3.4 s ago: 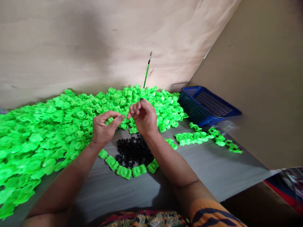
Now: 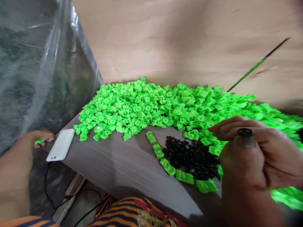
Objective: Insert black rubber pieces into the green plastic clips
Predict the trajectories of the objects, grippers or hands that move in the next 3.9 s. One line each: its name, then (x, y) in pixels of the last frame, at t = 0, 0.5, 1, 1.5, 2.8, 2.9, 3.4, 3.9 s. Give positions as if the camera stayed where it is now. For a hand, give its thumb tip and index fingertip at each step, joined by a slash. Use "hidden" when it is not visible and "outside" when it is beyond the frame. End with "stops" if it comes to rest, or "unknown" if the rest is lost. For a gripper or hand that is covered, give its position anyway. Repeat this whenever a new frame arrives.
green plastic clip: hidden hidden (93, 102) (192, 113) (201, 115) (202, 115) (204, 117) (207, 113)
small black rubber piece: (245, 132) (222, 124) (206, 118) (215, 112) hidden hidden hidden hidden

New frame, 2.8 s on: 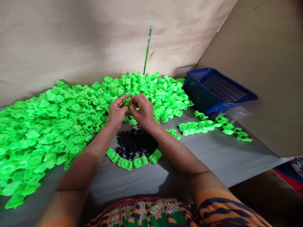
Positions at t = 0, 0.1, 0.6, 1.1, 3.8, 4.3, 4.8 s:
green plastic clip: (127, 103) (127, 102) (128, 104) (128, 100) (110, 89) (117, 96) (122, 102)
small black rubber piece: hidden hidden hidden hidden hidden (134, 93) (125, 101)
left hand: (130, 107)/(131, 96) (130, 108)/(131, 96) (130, 100)/(131, 96) (129, 98)/(129, 93) (115, 95)/(109, 67) (120, 100)/(117, 88) (120, 98)/(121, 92)
right hand: (131, 102)/(130, 106) (131, 102)/(131, 106) (131, 101)/(131, 105) (129, 99)/(132, 100) unknown

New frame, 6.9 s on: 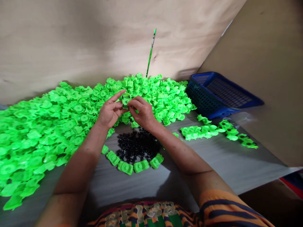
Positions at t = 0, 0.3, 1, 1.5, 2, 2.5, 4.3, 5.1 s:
green plastic clip: (125, 100) (126, 100) (126, 98) (126, 98) (115, 95) (109, 90) (194, 99) hidden
small black rubber piece: hidden hidden (130, 103) (130, 102) (122, 99) (114, 96) hidden hidden
green plastic clip: hidden hidden hidden hidden hidden hidden (142, 103) (111, 107)
left hand: (123, 105)/(126, 89) (126, 105)/(126, 90) (127, 104)/(125, 87) (128, 104)/(126, 87) (117, 96)/(113, 82) (110, 88)/(102, 73) (194, 107)/(201, 94) (121, 107)/(114, 107)
right hand: (129, 105)/(125, 107) (129, 105)/(126, 107) (129, 103)/(130, 105) (128, 103)/(131, 106) (129, 103)/(130, 106) (106, 131)/(100, 130) (142, 106)/(143, 96) (114, 114)/(109, 100)

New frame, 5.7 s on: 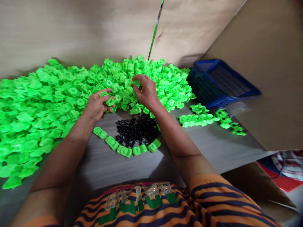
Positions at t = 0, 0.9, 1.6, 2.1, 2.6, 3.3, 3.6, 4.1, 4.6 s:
green plastic clip: (110, 102) (112, 102) (117, 100) (121, 100) (121, 101) (119, 98) stops
small black rubber piece: hidden hidden (126, 101) (127, 99) (126, 98) (123, 97) stops
left hand: (113, 96)/(112, 91) (116, 100)/(114, 93) (121, 105)/(119, 93) (126, 106)/(123, 94) (124, 100)/(122, 94) (122, 99)/(120, 91) (124, 101)/(121, 91) (119, 100)/(121, 92) (122, 98)/(121, 91)
right hand: (132, 85)/(128, 76) (130, 117)/(126, 118) (127, 106)/(123, 104) (128, 100)/(123, 100) (125, 101)/(122, 101) (122, 97)/(122, 100) stops

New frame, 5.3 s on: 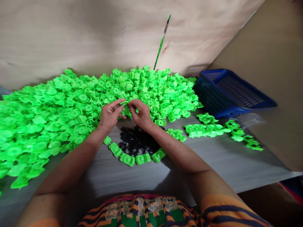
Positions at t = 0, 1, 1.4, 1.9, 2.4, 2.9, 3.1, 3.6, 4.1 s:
small black rubber piece: hidden hidden hidden (138, 101) (137, 97) (127, 106) stops
left hand: (127, 105)/(127, 100) (121, 106)/(121, 96) (122, 107)/(121, 97) (121, 105)/(121, 98) (122, 106)/(122, 97) (122, 109)/(122, 98) (121, 112)/(123, 97) (124, 112)/(125, 97) (126, 110)/(124, 96)
right hand: (128, 105)/(127, 108) (138, 119)/(135, 120) (137, 120)/(133, 120) (135, 102)/(138, 102) (132, 99)/(136, 100) (128, 106)/(124, 109) (128, 107)/(123, 109) (129, 107)/(125, 111) (129, 106)/(126, 109)

